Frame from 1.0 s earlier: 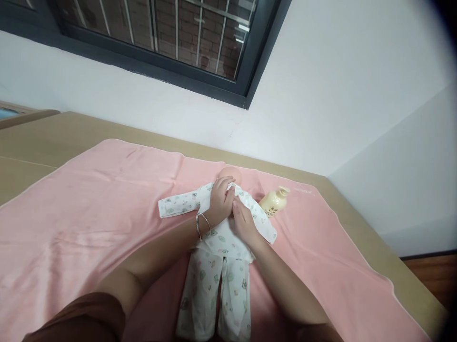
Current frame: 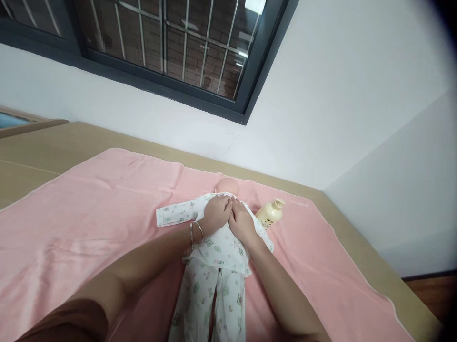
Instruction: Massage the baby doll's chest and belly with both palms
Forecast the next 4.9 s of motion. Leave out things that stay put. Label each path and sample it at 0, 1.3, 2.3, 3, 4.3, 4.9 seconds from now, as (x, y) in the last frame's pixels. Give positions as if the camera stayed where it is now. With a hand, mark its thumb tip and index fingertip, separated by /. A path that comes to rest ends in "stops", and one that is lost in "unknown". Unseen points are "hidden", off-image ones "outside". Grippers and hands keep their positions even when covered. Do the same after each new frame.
left hand: (229, 202)/(234, 201) (219, 201)/(223, 196) (221, 204)/(225, 199) (220, 206)/(224, 200) (222, 208)/(224, 202) (223, 208)/(227, 203)

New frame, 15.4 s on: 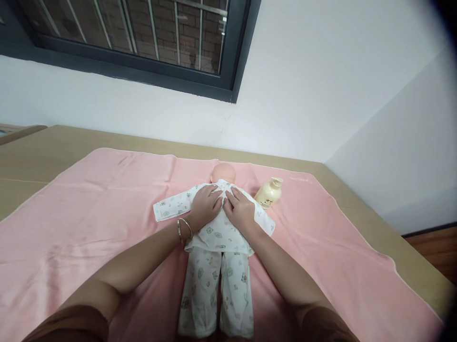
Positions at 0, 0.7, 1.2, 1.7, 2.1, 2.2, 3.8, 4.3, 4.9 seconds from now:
left hand: (220, 197)/(224, 192) (215, 196)/(217, 183) (214, 196)/(215, 183) (215, 195)/(217, 183) (239, 214)/(241, 197) (248, 215)/(251, 200) (213, 191)/(230, 187) (224, 189)/(250, 189) (236, 188)/(251, 188)
right hand: (227, 199)/(225, 191) (224, 197)/(226, 181) (221, 200)/(220, 188) (220, 201)/(218, 188) (258, 184)/(256, 168) (268, 181)/(267, 165) (193, 284)/(197, 226) (212, 251)/(224, 202) (217, 228)/(226, 189)

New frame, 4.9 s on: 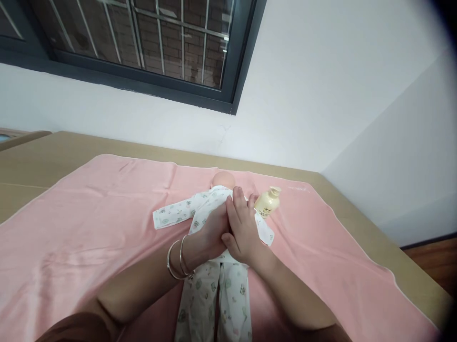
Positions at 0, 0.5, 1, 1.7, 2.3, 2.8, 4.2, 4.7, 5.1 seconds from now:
left hand: (236, 197)/(251, 197) (202, 174)/(216, 175) (212, 191)/(216, 192) (212, 193)/(217, 193) (213, 196)/(217, 196) (214, 201)/(216, 195) (221, 202)/(224, 197) (220, 201)/(221, 192) (219, 202)/(220, 194)
right hand: (217, 236)/(227, 198) (206, 234)/(209, 204) (221, 206)/(228, 192) (221, 204)/(228, 191) (217, 215)/(224, 196) (226, 205)/(230, 194) stops

